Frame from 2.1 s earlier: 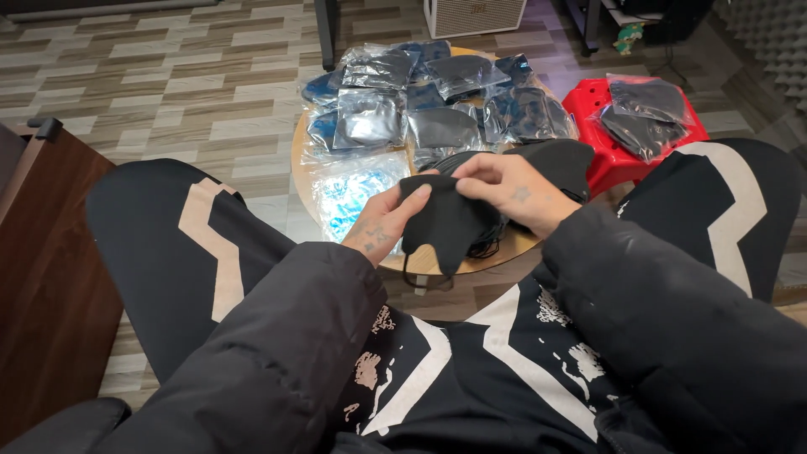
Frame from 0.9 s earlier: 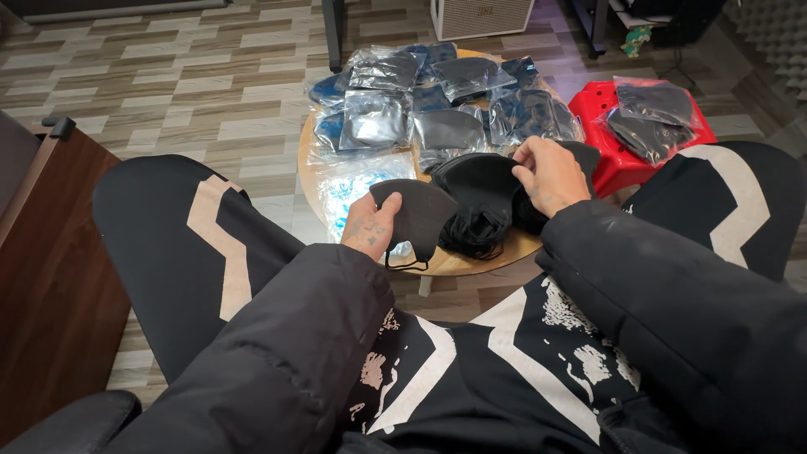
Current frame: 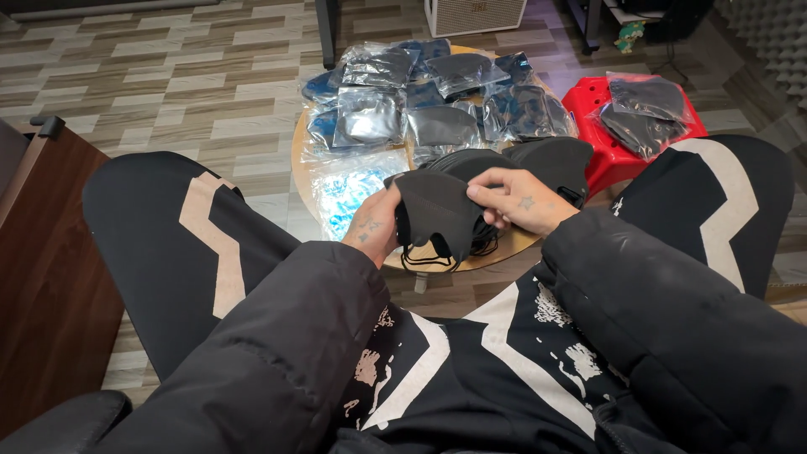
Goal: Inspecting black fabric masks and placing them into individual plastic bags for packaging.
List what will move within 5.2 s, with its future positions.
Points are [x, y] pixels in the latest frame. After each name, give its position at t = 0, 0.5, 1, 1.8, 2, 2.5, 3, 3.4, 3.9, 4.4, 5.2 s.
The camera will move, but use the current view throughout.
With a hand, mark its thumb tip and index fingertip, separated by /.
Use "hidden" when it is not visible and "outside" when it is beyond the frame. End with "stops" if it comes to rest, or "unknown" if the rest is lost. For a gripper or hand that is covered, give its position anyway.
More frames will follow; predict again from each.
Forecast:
stack of black fabric masks: [426, 214] [440, 215] [446, 209] [412, 210] [411, 210] [411, 212] [409, 210] [403, 201] [425, 218] [434, 214] [433, 211]
black fabric mask: hidden hidden hidden [464, 175] [464, 175] [476, 170] [487, 161] [464, 222] [435, 216] [434, 214] hidden
left hand: [407, 172]/[417, 179] [407, 173]/[418, 174] [398, 165]/[415, 161] [401, 192]/[390, 200] [403, 192]/[392, 200] [406, 194]/[395, 202] [401, 191]/[390, 200] [393, 189]/[386, 197] [431, 187]/[424, 192] [412, 173]/[419, 183] [426, 183]/[424, 193]
right hand: [470, 193]/[468, 195] [465, 186]/[461, 203] [467, 180]/[463, 199] [483, 200]/[480, 189] [485, 195]/[487, 183] [504, 162]/[505, 150] [512, 142]/[508, 135] [479, 189]/[471, 184] [458, 199]/[461, 189] [457, 190]/[451, 193] [457, 185]/[449, 193]

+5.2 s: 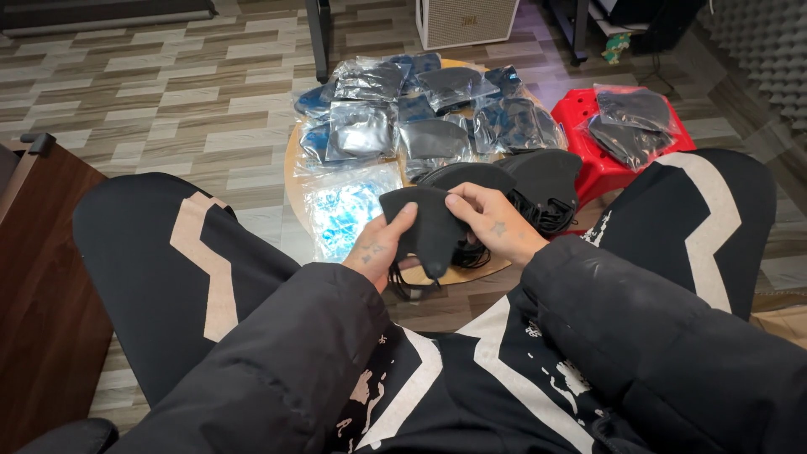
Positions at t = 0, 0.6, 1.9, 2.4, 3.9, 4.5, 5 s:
stack of black fabric masks: [426, 224] [398, 221] [416, 233] [426, 232] [411, 233] [410, 231] [402, 224]
black fabric mask: hidden [461, 187] [425, 230] [427, 232] hidden hidden hidden
black fabric mask: hidden hidden hidden hidden [458, 189] [470, 192] [454, 221]
left hand: [419, 198]/[418, 207] [384, 205]/[371, 212] [416, 203]/[415, 212] [400, 196]/[405, 212] [390, 214]/[379, 218] [389, 214]/[378, 217] [394, 205]/[382, 210]
right hand: [450, 198]/[442, 206] [484, 213]/[479, 204] [456, 215]/[459, 211] [452, 207]/[448, 212] [476, 216]/[475, 204] [506, 177]/[501, 172] [481, 195]/[475, 188]

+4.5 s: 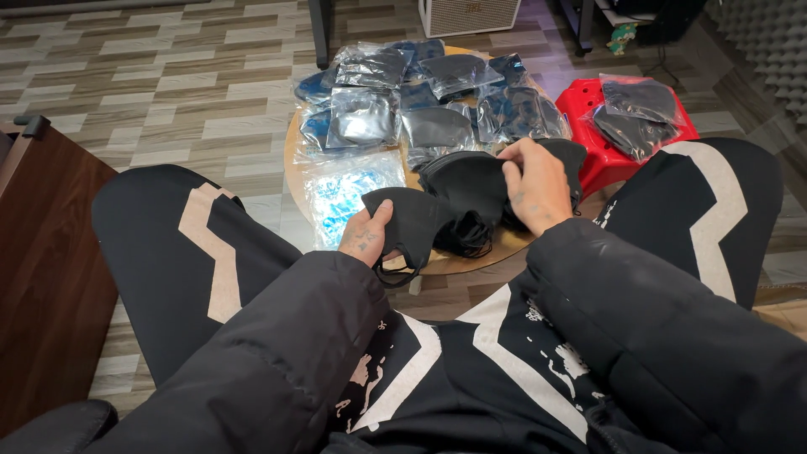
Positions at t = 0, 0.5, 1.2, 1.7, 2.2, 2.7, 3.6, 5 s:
stack of black fabric masks: [411, 221] [402, 213] [422, 219] [430, 220] [435, 214] [433, 215] [410, 218] [408, 219]
black fabric mask: [472, 182] [455, 211] [431, 216] [432, 219] hidden hidden hidden hidden
left hand: [390, 202]/[379, 206] [395, 193]/[383, 199] [415, 181]/[412, 190] [409, 183]/[409, 195] [389, 174]/[405, 164] [391, 172]/[408, 165] [396, 201]/[388, 212] [397, 201]/[387, 208]
right hand: [509, 166]/[504, 161] [483, 185]/[477, 177] [458, 195]/[460, 197] [456, 192]/[456, 194] [455, 186]/[448, 204] [454, 189]/[449, 209] [471, 192]/[469, 194] [504, 170]/[505, 165]

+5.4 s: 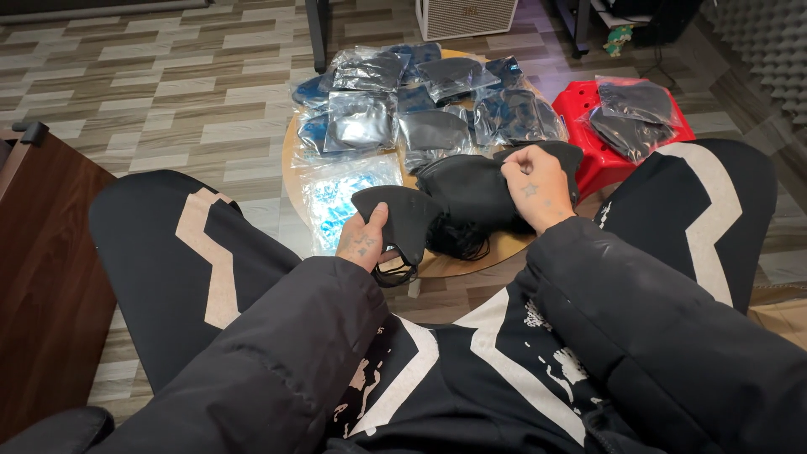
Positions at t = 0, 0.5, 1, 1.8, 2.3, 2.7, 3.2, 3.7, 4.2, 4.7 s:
stack of black fabric masks: [403, 218] [415, 223] [427, 222] [432, 220] [426, 222] [410, 222] [411, 223] [408, 222] [407, 222] [428, 223]
black fabric mask: [472, 189] [427, 218] [429, 219] hidden hidden hidden hidden hidden hidden hidden
black fabric mask: hidden hidden hidden hidden hidden [454, 181] [454, 181] [467, 178] [422, 222] [430, 222]
left hand: [388, 204]/[376, 209] [409, 196]/[400, 200] [403, 181]/[406, 200] [389, 180]/[406, 172] [410, 203]/[408, 207] [393, 203]/[378, 206] [394, 205]/[382, 207] [397, 205]/[385, 207] [400, 200]/[387, 200] [405, 178]/[411, 195]
right hand: [510, 168]/[505, 166] [454, 198]/[456, 191] [452, 199]/[457, 198] [453, 192]/[444, 211] [453, 189]/[450, 200] [473, 203]/[471, 194] [481, 196]/[490, 177] [494, 163]/[495, 156] [449, 206]/[443, 196] [450, 202]/[454, 199]

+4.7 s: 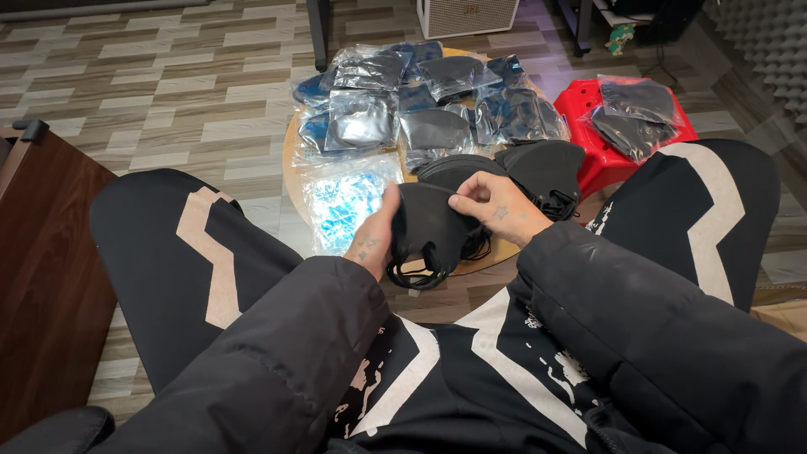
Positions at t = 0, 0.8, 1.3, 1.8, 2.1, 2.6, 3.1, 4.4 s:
stack of black fabric masks: [429, 223] [432, 220] [436, 220] [406, 219] [406, 219] [406, 220] [403, 218] [415, 227]
black fabric mask: hidden hidden hidden [454, 179] [454, 179] [454, 179] [467, 186] [427, 222]
left hand: [406, 178]/[412, 194] [389, 180]/[407, 172] [420, 199]/[426, 201] [398, 202]/[383, 209] [400, 202]/[384, 208] [392, 206]/[381, 210] [393, 202]/[378, 209] [409, 204]/[403, 199]
right hand: [451, 202]/[455, 199] [448, 191]/[443, 211] [447, 188]/[444, 202] [472, 215]/[471, 205] [473, 214]/[474, 200] [476, 210]/[480, 194] [506, 171]/[500, 161] [450, 196]/[455, 194]

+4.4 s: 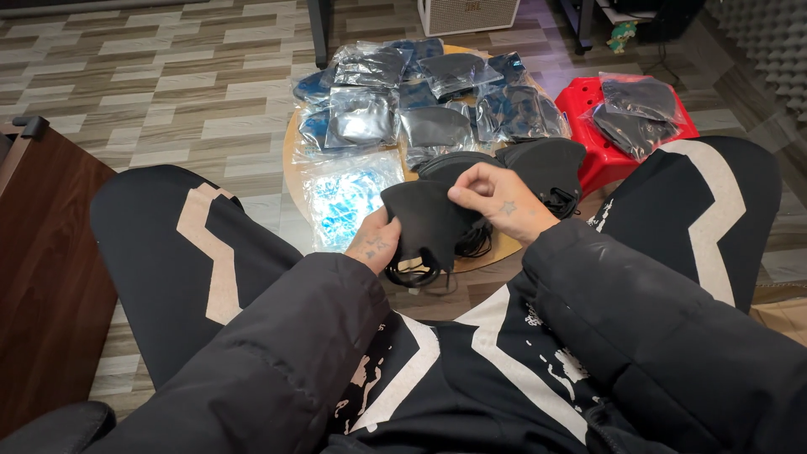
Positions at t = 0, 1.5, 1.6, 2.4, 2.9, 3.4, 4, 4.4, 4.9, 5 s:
stack of black fabric masks: [416, 224] [434, 215] [426, 214] [410, 214] [407, 214] [396, 206] [418, 223] [430, 218] stops
black fabric mask: hidden hidden hidden [456, 176] [459, 179] [481, 198] [428, 217] [431, 216] hidden hidden
left hand: [410, 201]/[404, 196] [426, 199]/[424, 202] [412, 200]/[407, 205] [397, 200]/[384, 203] [393, 202]/[382, 205] [376, 198]/[367, 199] [419, 193]/[412, 197] [414, 190]/[417, 202] [387, 177]/[406, 171] [387, 177]/[405, 171]
right hand: [451, 194]/[456, 191] [451, 179]/[447, 195] [457, 179]/[453, 190] [473, 210]/[476, 197] [491, 177]/[494, 165] [497, 170]/[491, 166] [453, 196]/[457, 192] [450, 189]/[449, 192] [449, 184]/[441, 205] [449, 184]/[441, 205]

